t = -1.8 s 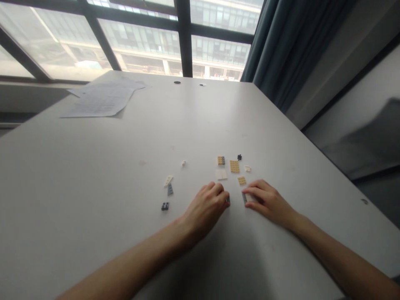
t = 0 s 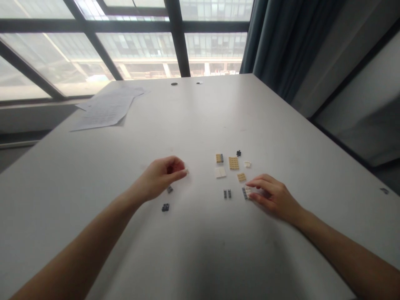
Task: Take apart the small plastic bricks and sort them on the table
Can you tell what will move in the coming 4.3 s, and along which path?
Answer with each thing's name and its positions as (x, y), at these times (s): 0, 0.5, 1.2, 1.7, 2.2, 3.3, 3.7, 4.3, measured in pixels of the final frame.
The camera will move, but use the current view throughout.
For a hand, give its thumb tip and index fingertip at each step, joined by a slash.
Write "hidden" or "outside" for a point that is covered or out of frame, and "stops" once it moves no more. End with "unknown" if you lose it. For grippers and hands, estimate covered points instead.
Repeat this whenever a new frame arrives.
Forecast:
grey wedge plate: (244, 193) (245, 194) (248, 193) (245, 191) (246, 186) hidden hidden (261, 185)
white studded plate: (186, 172) (243, 189) (244, 193) (241, 194) (239, 191) (242, 189) stops
left hand: (188, 173)/(183, 175) (242, 194)/(242, 189) (239, 198)/(241, 189) (248, 202)/(238, 192) (239, 195)/(237, 188) (242, 196)/(239, 189) (245, 197)/(242, 185) (155, 205)/(160, 198)
right hand: (252, 193)/(247, 187) (252, 196)/(245, 186) (257, 197)/(246, 185) (249, 195)/(248, 187) (249, 201)/(248, 191) (248, 194)/(245, 184) (252, 190)/(247, 182) (265, 186)/(263, 185)

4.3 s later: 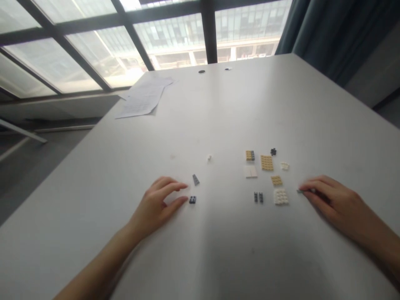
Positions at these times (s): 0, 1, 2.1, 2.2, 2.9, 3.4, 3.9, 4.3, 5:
grey wedge plate: (300, 192) (311, 177) (310, 192) (310, 193) (306, 191) (307, 192) (305, 191) (302, 191) (301, 189)
grey wedge plate: (196, 180) (223, 185) (301, 190) (301, 190) (301, 191) (303, 193) (300, 191) (299, 190) (297, 189)
black square brick: (193, 200) (193, 200) (193, 200) (193, 200) (193, 200) (193, 200) (192, 198) (213, 175) (233, 163)
left hand: (183, 196)/(187, 188) (223, 190)/(224, 180) (192, 191)/(194, 182) (182, 192)/(183, 182) (183, 199)/(190, 189) (184, 204)/(185, 184) (191, 202)/(196, 197) (213, 177)/(215, 173) (234, 166)/(235, 158)
right hand: (307, 194)/(302, 192) (315, 183)/(312, 176) (316, 193)/(305, 185) (317, 196)/(304, 186) (311, 196)/(300, 183) (305, 199)/(299, 182) (305, 197)/(298, 184) (303, 196)/(297, 184) (302, 192)/(296, 183)

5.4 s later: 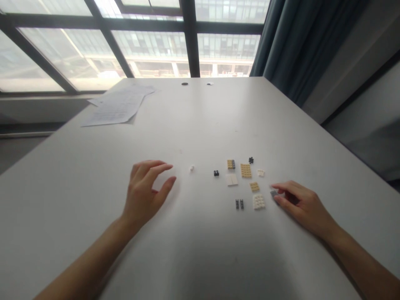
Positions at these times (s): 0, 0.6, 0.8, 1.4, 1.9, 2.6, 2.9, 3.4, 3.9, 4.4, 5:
tiny white brick: (192, 168) (192, 168) (192, 168) (235, 222) (228, 217) (219, 183) (220, 183) (220, 186) (220, 186) (220, 186) hidden
bunch of small plastic bricks: (246, 179) (246, 179) (246, 179) (246, 179) (246, 179) (246, 179) (246, 179) (246, 179) (246, 179) (246, 179) (231, 175)
left hand: (172, 179)/(172, 169) (196, 189)/(195, 171) (199, 183)/(198, 170) (231, 222)/(233, 226) (227, 217)/(226, 219) (180, 185)/(180, 188) (183, 185)/(183, 189) (36, 220)/(60, 178) (173, 288)/(188, 219) (202, 224)/(204, 200) (231, 205)/(229, 174)
right hand: (277, 197)/(272, 189) (277, 194)/(274, 188) (277, 194)/(274, 188) (252, 235)/(244, 222) (227, 223)/(232, 220) (218, 185)/(218, 184) (220, 187)/(218, 182) (282, 205)/(266, 171) outside/(211, 237) (239, 218)/(239, 193) (232, 191)/(231, 161)

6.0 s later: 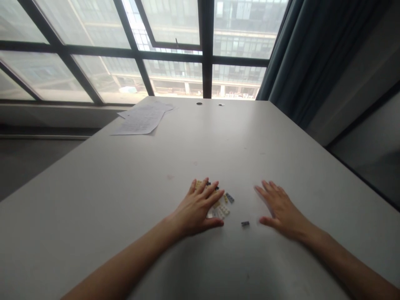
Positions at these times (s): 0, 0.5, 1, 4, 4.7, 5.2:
bunch of small plastic bricks: (218, 203) (178, 210) (149, 209) (119, 231) (169, 190) (161, 185)
left hand: (222, 225)/(225, 193) (189, 231)/(194, 203) (158, 224)/(154, 197) unknown
right hand: (258, 220)/(257, 188) (197, 230)/(197, 189) (146, 220)/(152, 185) unknown

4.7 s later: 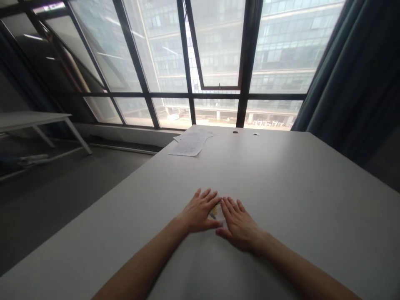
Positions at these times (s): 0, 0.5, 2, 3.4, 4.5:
bunch of small plastic bricks: (216, 211) (209, 204) (213, 201) (216, 203) (256, 214)
left hand: (220, 226)/(223, 198) (214, 201)/(212, 194) (213, 197)/(211, 188) (224, 219)/(218, 197) (252, 225)/(249, 199)
right hand: (215, 231)/(221, 202) (204, 218)/(209, 194) (232, 221)/(231, 203) (310, 279)/(307, 284) (264, 230)/(265, 203)

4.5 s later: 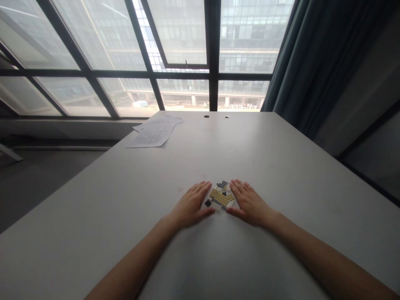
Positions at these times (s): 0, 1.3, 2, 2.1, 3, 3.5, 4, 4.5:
left hand: (215, 208)/(213, 184) (221, 206)/(221, 186) (223, 190)/(223, 179) (219, 194)/(220, 182) (208, 206)/(208, 185) (206, 203)/(206, 190) (204, 200)/(204, 195) (197, 194)/(197, 194)
right hand: (226, 210)/(229, 185) (228, 201)/(223, 186) (225, 205)/(224, 187) (226, 203)/(224, 187) (228, 201)/(225, 186) (229, 201)/(227, 187) (231, 198)/(230, 185) (232, 196)/(230, 185)

